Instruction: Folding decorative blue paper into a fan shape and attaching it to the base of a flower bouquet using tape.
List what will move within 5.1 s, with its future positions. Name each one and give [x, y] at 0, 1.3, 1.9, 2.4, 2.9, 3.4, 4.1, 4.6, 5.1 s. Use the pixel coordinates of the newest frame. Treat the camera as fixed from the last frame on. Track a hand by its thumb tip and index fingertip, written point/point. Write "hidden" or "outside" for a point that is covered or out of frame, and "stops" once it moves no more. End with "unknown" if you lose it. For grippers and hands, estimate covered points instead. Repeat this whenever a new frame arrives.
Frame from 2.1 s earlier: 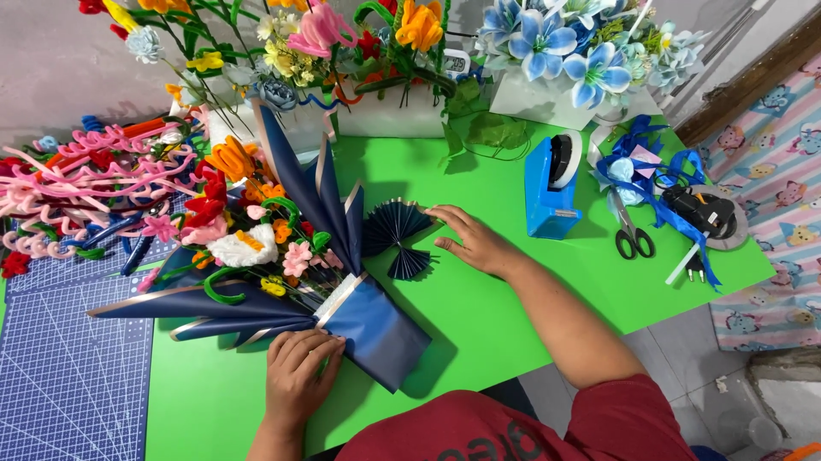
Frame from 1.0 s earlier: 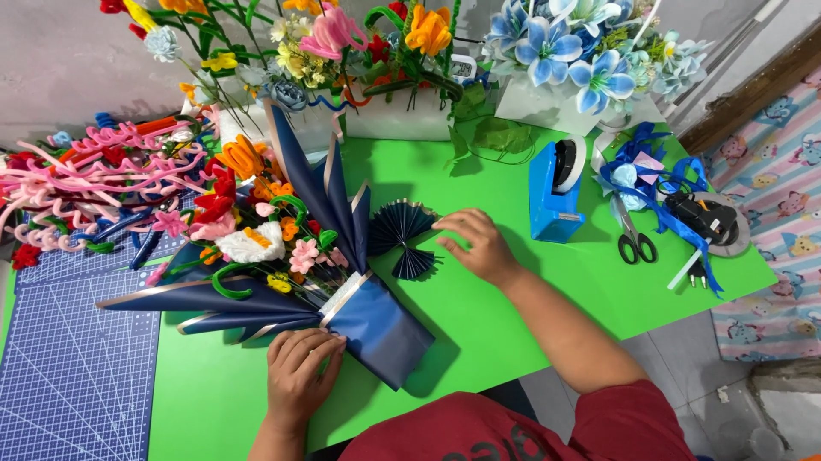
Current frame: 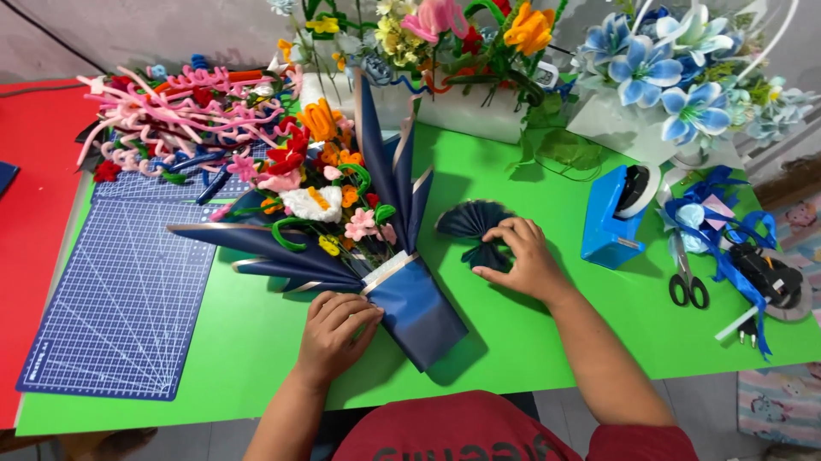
pleated dark blue paper fan: [480, 236] [418, 259] [393, 291] [393, 277] stops
left hand: [380, 315]/[378, 313] [376, 320]/[372, 310] [406, 339]/[380, 291] [391, 320]/[386, 292] [401, 323]/[378, 281] [384, 308]/[386, 279] [392, 310]/[386, 279] [403, 321]/[387, 282] [389, 313]/[391, 288]
right hand: [477, 271]/[486, 240] [443, 323]/[437, 318] [410, 352]/[392, 281] [427, 289]/[407, 283] [409, 328]/[394, 278] [412, 314]/[394, 285] [416, 323]/[399, 283] [415, 311]/[399, 279] [430, 288]/[404, 279]

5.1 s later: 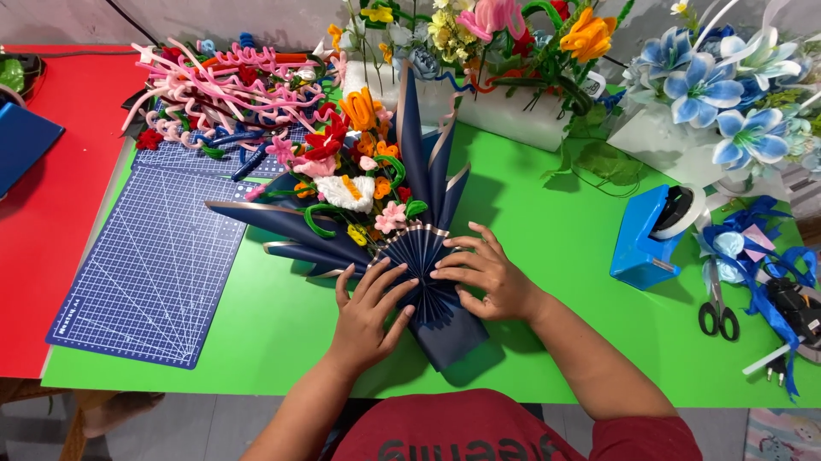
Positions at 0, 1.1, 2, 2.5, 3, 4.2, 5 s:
left hand: [413, 307]/[418, 282] [376, 303]/[374, 295] [385, 308]/[385, 309] [386, 308]/[386, 309] [389, 309]/[389, 309] stops
right hand: [456, 287]/[432, 276] [778, 320]/[799, 316] [664, 232]/[712, 216] [695, 272]/[756, 246] [656, 297]/[713, 286] [652, 332]/[653, 270] [648, 329]/[644, 276]

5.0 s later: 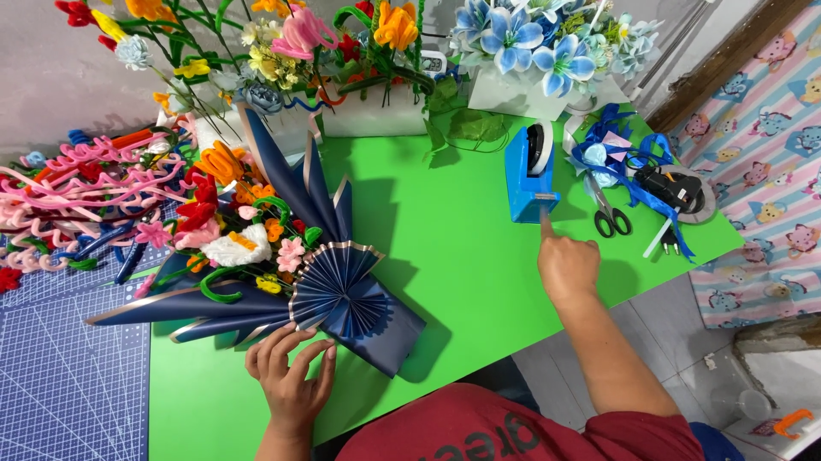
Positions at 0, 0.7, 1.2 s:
small piece of clear tape: [545, 215] [455, 210] [400, 259]
left hand: [331, 343]/[329, 346] [355, 332]/[358, 318] [403, 294]/[390, 245]
right hand: [566, 254]/[545, 211] [466, 250]/[457, 208] [387, 238]/[380, 186]

